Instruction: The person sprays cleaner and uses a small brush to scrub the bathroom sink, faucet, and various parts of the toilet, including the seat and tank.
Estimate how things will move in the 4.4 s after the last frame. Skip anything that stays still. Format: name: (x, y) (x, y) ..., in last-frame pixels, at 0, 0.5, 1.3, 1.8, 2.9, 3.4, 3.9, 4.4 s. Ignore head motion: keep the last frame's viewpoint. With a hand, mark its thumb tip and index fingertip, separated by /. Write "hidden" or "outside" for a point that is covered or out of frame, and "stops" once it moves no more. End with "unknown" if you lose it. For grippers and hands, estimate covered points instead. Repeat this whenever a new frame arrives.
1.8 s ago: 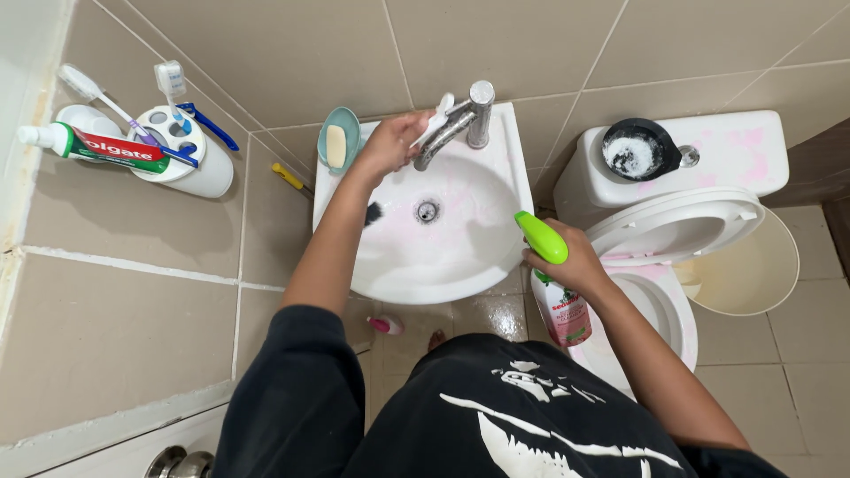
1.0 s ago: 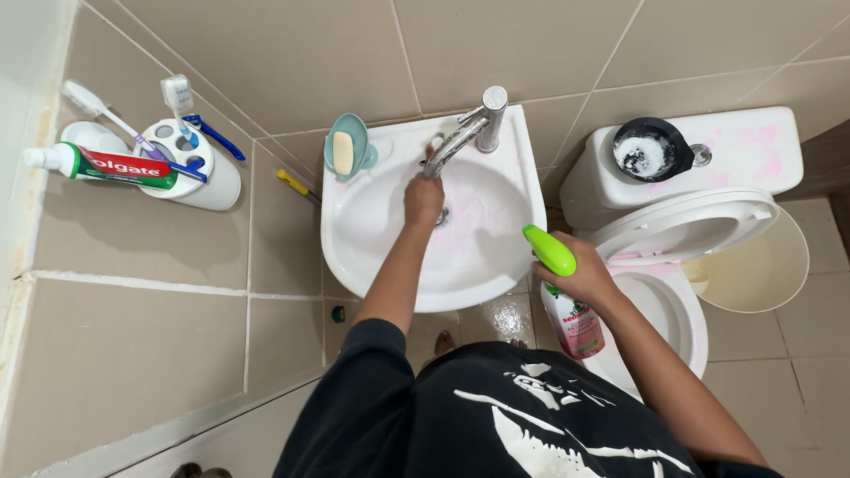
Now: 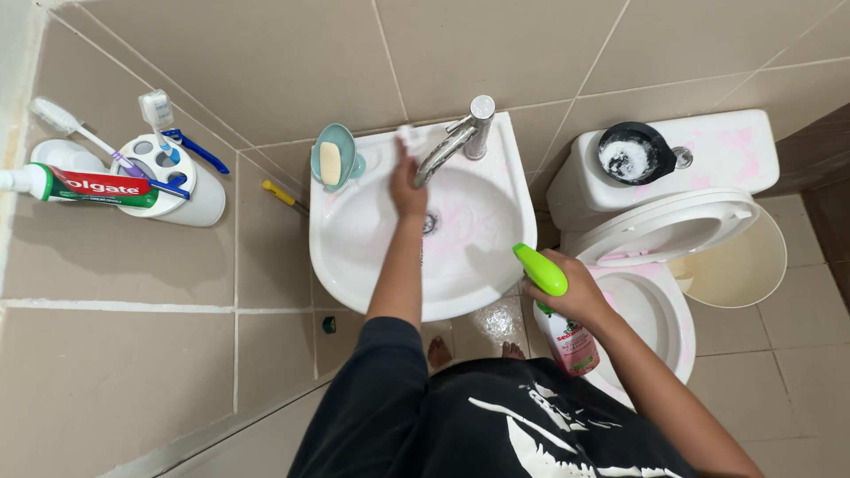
white double-ended scrub brush: (406, 162) (431, 195) (473, 251) (320, 290) (375, 262) (373, 248) (409, 261) (363, 291)
spray bottle with green trigger: (562, 316) (570, 318) (582, 313) (536, 307) (532, 318) (528, 320) stops
left hand: (424, 155)/(412, 136) (441, 169)/(432, 145) (489, 247)/(492, 219) (357, 258)/(357, 262) (426, 241)/(435, 228) (430, 235)/(435, 229) (443, 249)/(451, 241) (407, 280)/(407, 275)
right hand: (525, 285)/(529, 269) (535, 285)/(534, 269) (547, 286)/(548, 271) (500, 288)/(497, 268) (501, 291)/(503, 275) (496, 291)/(501, 276) (497, 295)/(500, 278) (495, 302)/(500, 286)

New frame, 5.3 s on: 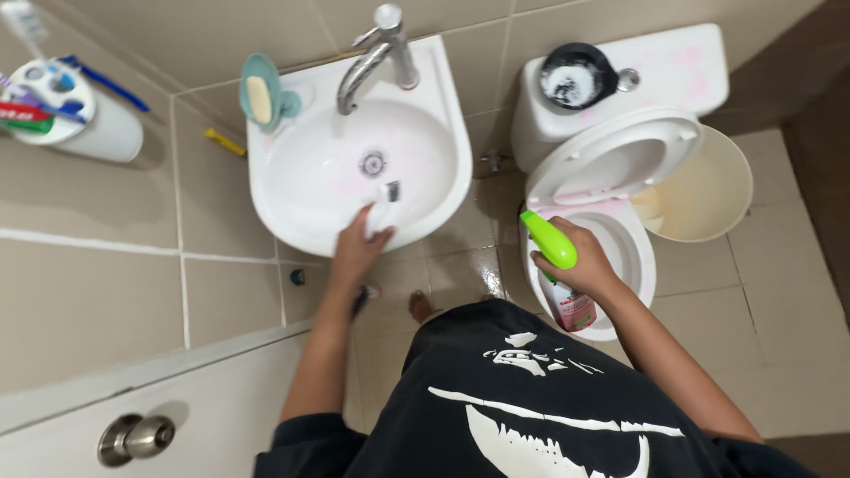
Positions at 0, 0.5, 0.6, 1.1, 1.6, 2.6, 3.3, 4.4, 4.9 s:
white double-ended scrub brush: (372, 239) (520, 178) (525, 162) (526, 144) (382, 220) (347, 223) (467, 213) (574, 135) (608, 287)
spray bottle with green trigger: (563, 279) (621, 281) (620, 277) (625, 274) (575, 259) (552, 233) (672, 190) (729, 229) (770, 358)
black bowl with soap foam: (576, 77) (576, 77) (576, 77) (565, 93) (418, 162) (365, 185) stops
white toilet lid and seat: (614, 157) (614, 157) (614, 157) (614, 157) (614, 157) (614, 157) (614, 157) (610, 173) (613, 254)
left hand: (389, 229)/(376, 204) (535, 139)/(538, 141) (537, 119)/(537, 125) (537, 111)/(530, 114) (389, 189)/(384, 193) (374, 184)/(366, 196) (494, 174)/(483, 188) (618, 149)/(627, 118) (640, 313)/(656, 316)
right hand: (533, 260)/(535, 240) (601, 254)/(608, 232) (604, 252)/(609, 231) (606, 254)/(610, 232) (548, 247)/(541, 227) (545, 191)/(547, 178) (670, 143)/(671, 146) (729, 183)/(736, 183) (770, 313)/(774, 311)

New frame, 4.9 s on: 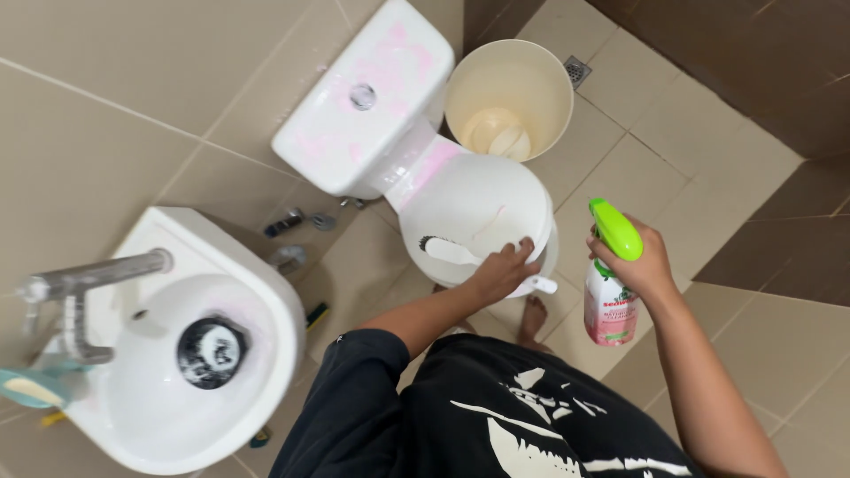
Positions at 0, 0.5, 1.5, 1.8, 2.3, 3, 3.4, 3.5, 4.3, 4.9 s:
white double-ended scrub brush: (481, 264) (532, 262) (438, 316) (447, 319) (428, 321) (391, 316) (334, 242) (322, 197) (301, 165) (330, 162)
spray bottle with green trigger: (612, 281) (663, 268) (619, 306) (619, 318) (589, 290) (470, 212) (356, 178) (345, 177) (401, 174) (455, 185)
left hand: (520, 270)/(534, 263) (557, 292)/(558, 292) (463, 296)/(463, 297) (461, 319)/(443, 321) (433, 312)/(423, 300) (393, 305)/(381, 291) (333, 230)/(314, 206) (323, 204)/(310, 178) (311, 152)/(320, 117) (332, 154)/(335, 115)
right hand: (591, 237)/(596, 230) (628, 244)/(628, 232) (580, 279)/(584, 271) (579, 286)/(584, 282) (544, 244)/(545, 236) (419, 176)/(423, 166) (331, 152)/(338, 140) (327, 145)/(336, 131) (393, 171)/(397, 147) (451, 196)/(461, 164)

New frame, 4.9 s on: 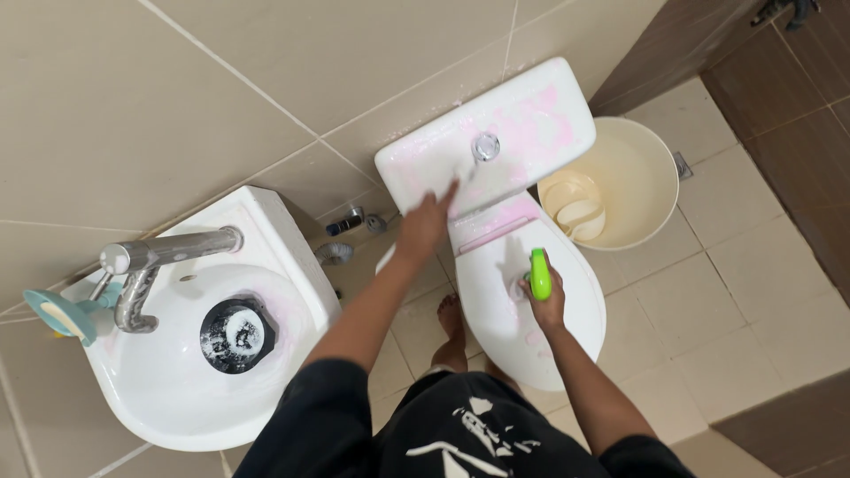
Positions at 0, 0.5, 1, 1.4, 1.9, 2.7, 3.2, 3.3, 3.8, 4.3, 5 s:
white double-ended scrub brush: (426, 218) (398, 220) (390, 207) (406, 173) (470, 169) (479, 119) (508, 165) (495, 162) (449, 150) (436, 172) (423, 186)
spray bottle with green trigger: (534, 281) (541, 288) (530, 306) stops
left hand: (431, 211)/(449, 177) (409, 208)/(417, 176) (409, 192)/(415, 160) (424, 166)/(441, 134) (474, 157)/(499, 134) (504, 112)/(527, 88) (532, 173)/(568, 158) (518, 161)/(553, 142) (477, 159)/(507, 141) (459, 179)/(489, 163) (430, 182)/(461, 160)
right hand: (521, 283)/(542, 257) (532, 301)/(543, 276) (551, 265)/(556, 231) (502, 239)/(507, 188) (507, 239)/(508, 189) (512, 237)/(504, 193) (510, 238)/(503, 197) (509, 238)/(502, 196) (508, 241)/(502, 194) (524, 252)/(534, 209) (527, 283)/(533, 274)

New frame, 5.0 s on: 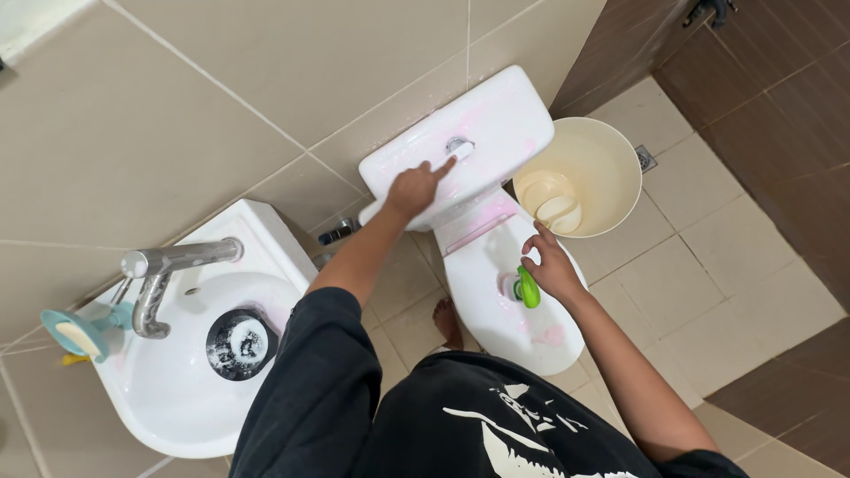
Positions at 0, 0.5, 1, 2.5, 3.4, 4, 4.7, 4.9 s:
white double-ended scrub brush: (414, 185) (412, 194) (457, 200) (416, 196) (414, 259) (408, 260) (443, 277) (421, 250)
left hand: (421, 181)/(448, 156) (422, 181)/(438, 156) (468, 185)/(482, 164) (454, 213)/(443, 216) (417, 247)/(415, 216) (401, 241)/(391, 223) (420, 244)/(415, 232) (405, 229)/(400, 217)
right hand: (525, 266)/(529, 257) (526, 270)/(529, 261) (522, 272)/(522, 259) (528, 262)/(527, 239) (497, 222)/(484, 189) stops

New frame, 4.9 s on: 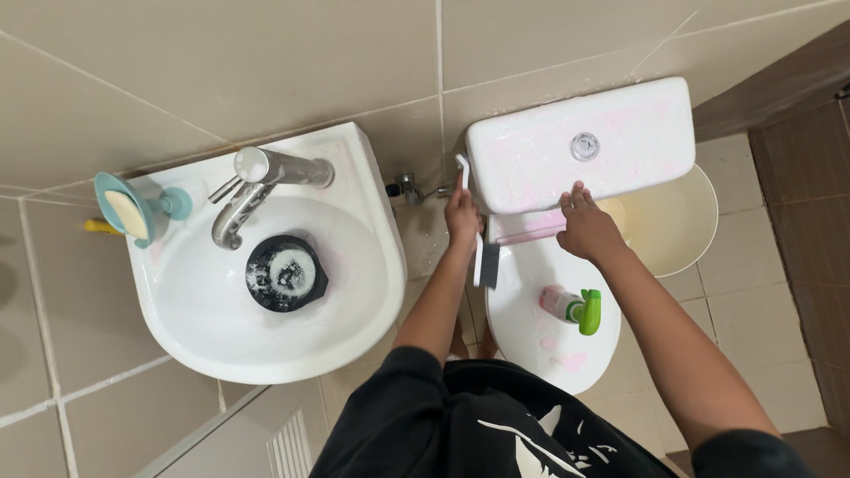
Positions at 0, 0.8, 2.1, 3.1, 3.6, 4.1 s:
white double-ended scrub brush: (473, 223) (476, 268) (474, 232) (480, 237) (437, 295) (458, 353)
spray bottle with green trigger: (572, 307) (572, 307) (572, 307) (572, 307) (553, 310) (571, 333)
left hand: (467, 196)/(466, 181) (474, 264)/(471, 250) (491, 236)/(496, 226) (505, 235)/(506, 225) (451, 289)/(444, 285) (465, 347)/(458, 345)
right hand: (566, 233)/(566, 193) (555, 241)/(557, 199) (520, 347)/(519, 306) (574, 349)/(602, 321) (536, 310)/(557, 278) (555, 316)/(563, 302)

